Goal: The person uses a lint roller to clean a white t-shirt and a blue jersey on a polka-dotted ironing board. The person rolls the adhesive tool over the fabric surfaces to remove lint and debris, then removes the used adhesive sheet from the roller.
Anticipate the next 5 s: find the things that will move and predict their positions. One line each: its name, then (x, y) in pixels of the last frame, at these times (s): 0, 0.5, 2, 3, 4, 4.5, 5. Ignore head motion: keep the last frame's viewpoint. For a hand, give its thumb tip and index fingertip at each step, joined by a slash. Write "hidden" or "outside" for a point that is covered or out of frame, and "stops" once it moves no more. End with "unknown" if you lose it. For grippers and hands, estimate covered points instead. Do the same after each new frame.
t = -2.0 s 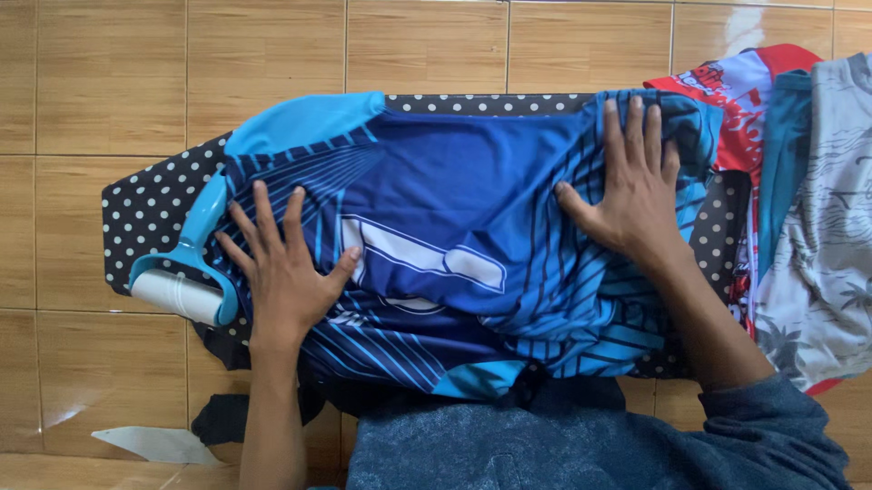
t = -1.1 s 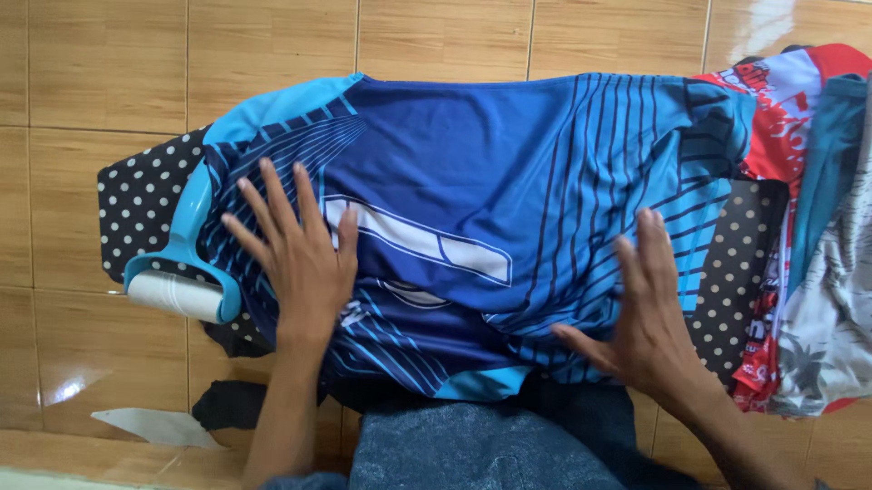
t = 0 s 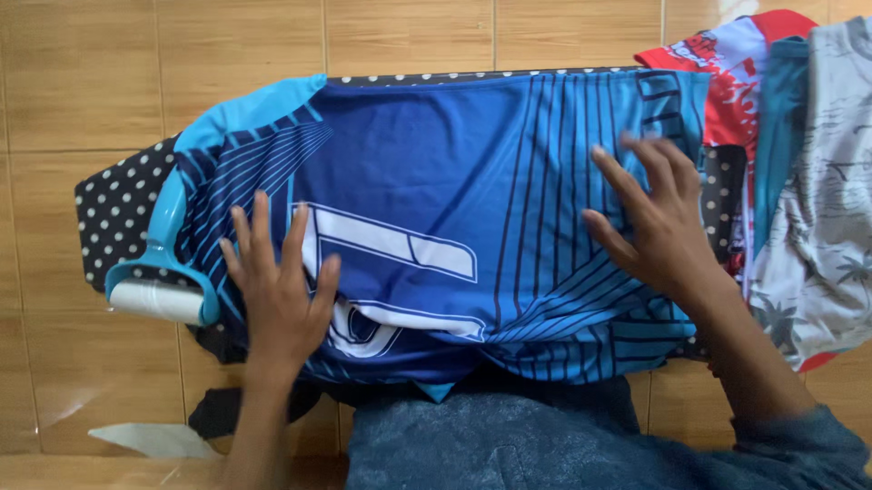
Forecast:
blue lint roller: (161, 271) (161, 271) (583, 157) (662, 147) (654, 153) (647, 158) (661, 141)
blue number 97 jersey: (443, 229) (447, 236) (434, 245) (428, 248) (429, 241) stops
left hand: (348, 265)/(307, 207) (279, 232)/(220, 192) (264, 249)/(186, 213) (341, 250)/(291, 188) (370, 243)/(327, 174) (406, 244)/(374, 172) (413, 242)/(388, 171)
right hand: (586, 221)/(596, 155) (534, 227)/(536, 151) (632, 159)/(594, 160) (636, 195)/(639, 148) (628, 220)/(646, 137) (626, 233)/(624, 171) (631, 216)/(632, 168)

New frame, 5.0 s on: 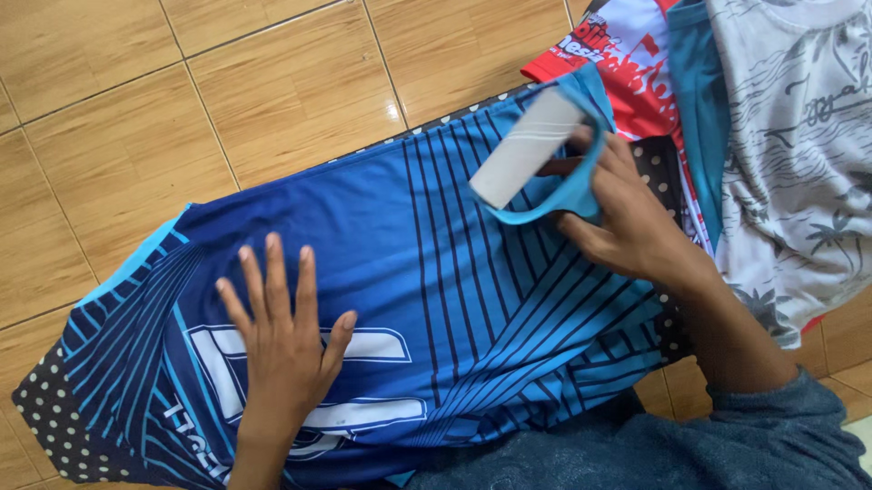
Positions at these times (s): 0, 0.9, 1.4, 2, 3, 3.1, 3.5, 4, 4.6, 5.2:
blue lint roller: (549, 163) (495, 192) (565, 110) (354, 219) (463, 161) (521, 130) (520, 134) (601, 124) (480, 224) (480, 253)
blue number 97 jersey: (375, 302) (359, 309) (357, 318) (349, 312) stops
left hand: (354, 313)/(303, 252) (349, 302)/(292, 235) (414, 323)/(378, 250) (353, 295)/(269, 238) (417, 294)/(328, 218) (416, 295)/(327, 217) (414, 293)/(325, 218) (415, 294)/(324, 217) (428, 317)/(332, 219) (427, 320)/(329, 219)
right hand: (560, 221)/(544, 175) (527, 232)/(507, 193) (591, 161)/(561, 115) (362, 229)/(402, 197) (479, 146)/(509, 144) (542, 113)/(572, 119) (547, 113)/(575, 121) (623, 106)/(656, 119) (489, 207)/(517, 203) (498, 235)/(523, 230)

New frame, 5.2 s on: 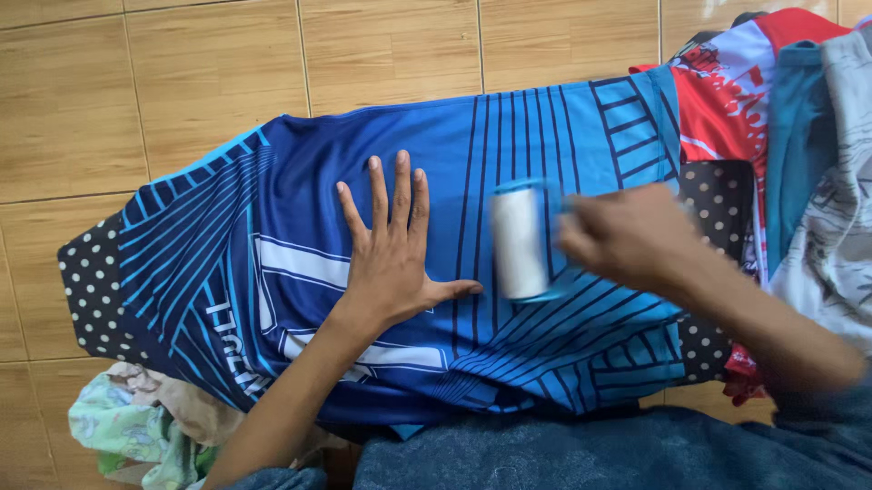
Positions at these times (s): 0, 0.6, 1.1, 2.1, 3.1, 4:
blue lint roller: (541, 240) (695, 204) (614, 119) (692, 157) (747, 202) (658, 246)
left hand: (478, 290)/(413, 169) (479, 290)/(413, 168) (480, 290)/(413, 169) (480, 292)/(415, 165) (472, 301)/(436, 172) (471, 300)/(431, 171)
right hand: (566, 225)/(589, 227) (724, 187)/(743, 203) (636, 100)/(664, 126) (725, 134)/(749, 167) (786, 196)/(815, 227) (685, 234)/(711, 249)

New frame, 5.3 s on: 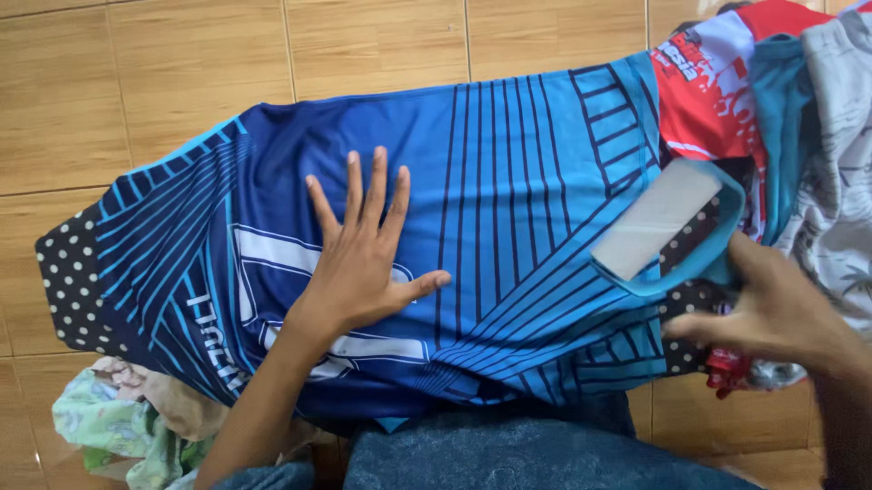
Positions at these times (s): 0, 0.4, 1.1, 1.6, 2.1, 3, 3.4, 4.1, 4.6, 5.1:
blue lint roller: (677, 238) (553, 181) (565, 211) (549, 246) (567, 315) (608, 335) (581, 294) (494, 201) (671, 196) (543, 235)
blue number 97 jersey: (388, 253) (388, 244) (398, 239) (384, 232) (393, 225) (398, 232) (397, 239) (398, 228) stops
left hand: (446, 278)/(399, 167) (398, 240)/(346, 157) (376, 243)/(324, 175) (386, 275)/(322, 198) (392, 388)/(386, 277) (397, 377)/(409, 314) (413, 347)/(388, 231) (424, 358)/(384, 239) (432, 357)/(392, 243) (464, 359)/(420, 253)
right hand: (676, 323)/(680, 250) (595, 217)/(563, 145) (611, 244)/(574, 183) (600, 275)/(558, 220) (603, 320)/(565, 281) (639, 326)/(599, 316) (630, 299)/(581, 274) (542, 210)/(536, 187) (708, 232)/(716, 184) (590, 244)/(586, 219)

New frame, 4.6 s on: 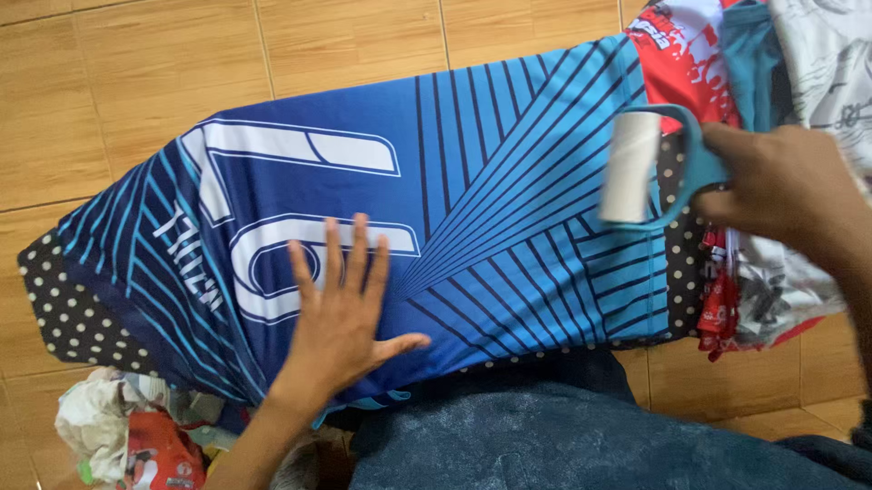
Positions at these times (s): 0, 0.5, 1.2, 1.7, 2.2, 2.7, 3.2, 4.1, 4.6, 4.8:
blue lint roller: (657, 167) (532, 216) (494, 268) (571, 279) (673, 273) (565, 310) (547, 324) (577, 307) (556, 309) (516, 307)
left hand: (429, 347)/(379, 236) (461, 347)/(409, 245) (462, 364)/(405, 241) (463, 346)/(406, 238) (464, 347)/(405, 237) (463, 359)/(403, 236) stops
right hand: (695, 201)/(701, 152) (578, 222)/(573, 197) (531, 268)/(536, 245) (612, 299)/(606, 254) (702, 292)/(724, 270) (600, 315)/(605, 292) (586, 324)/(584, 300) (608, 327)/(619, 296) (597, 323)/(587, 282) (559, 298)/(558, 283)

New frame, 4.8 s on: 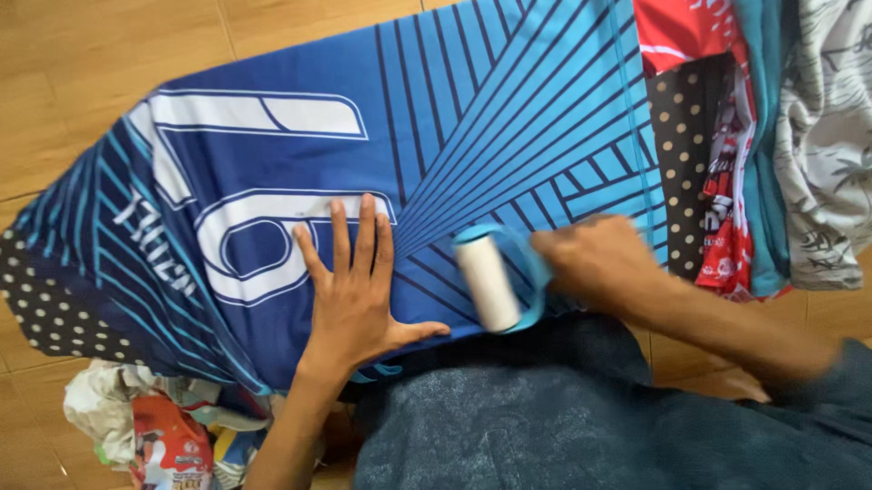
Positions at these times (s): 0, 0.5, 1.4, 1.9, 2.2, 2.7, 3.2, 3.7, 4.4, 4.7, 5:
blue lint roller: (508, 276) (559, 283) (489, 266) (669, 229) (534, 290) (600, 273) (678, 241) (475, 232) (460, 227) (615, 185) (583, 181)
right hand: (553, 265)/(551, 249) (604, 301)/(606, 261) (531, 280)/(535, 245) (710, 263)/(717, 224) (574, 276)/(573, 259) (648, 287)/(642, 248) (716, 275)/(738, 238) (517, 238)/(520, 211) (510, 230)/(511, 205) (657, 211)/(672, 180) (626, 203)/(638, 175)

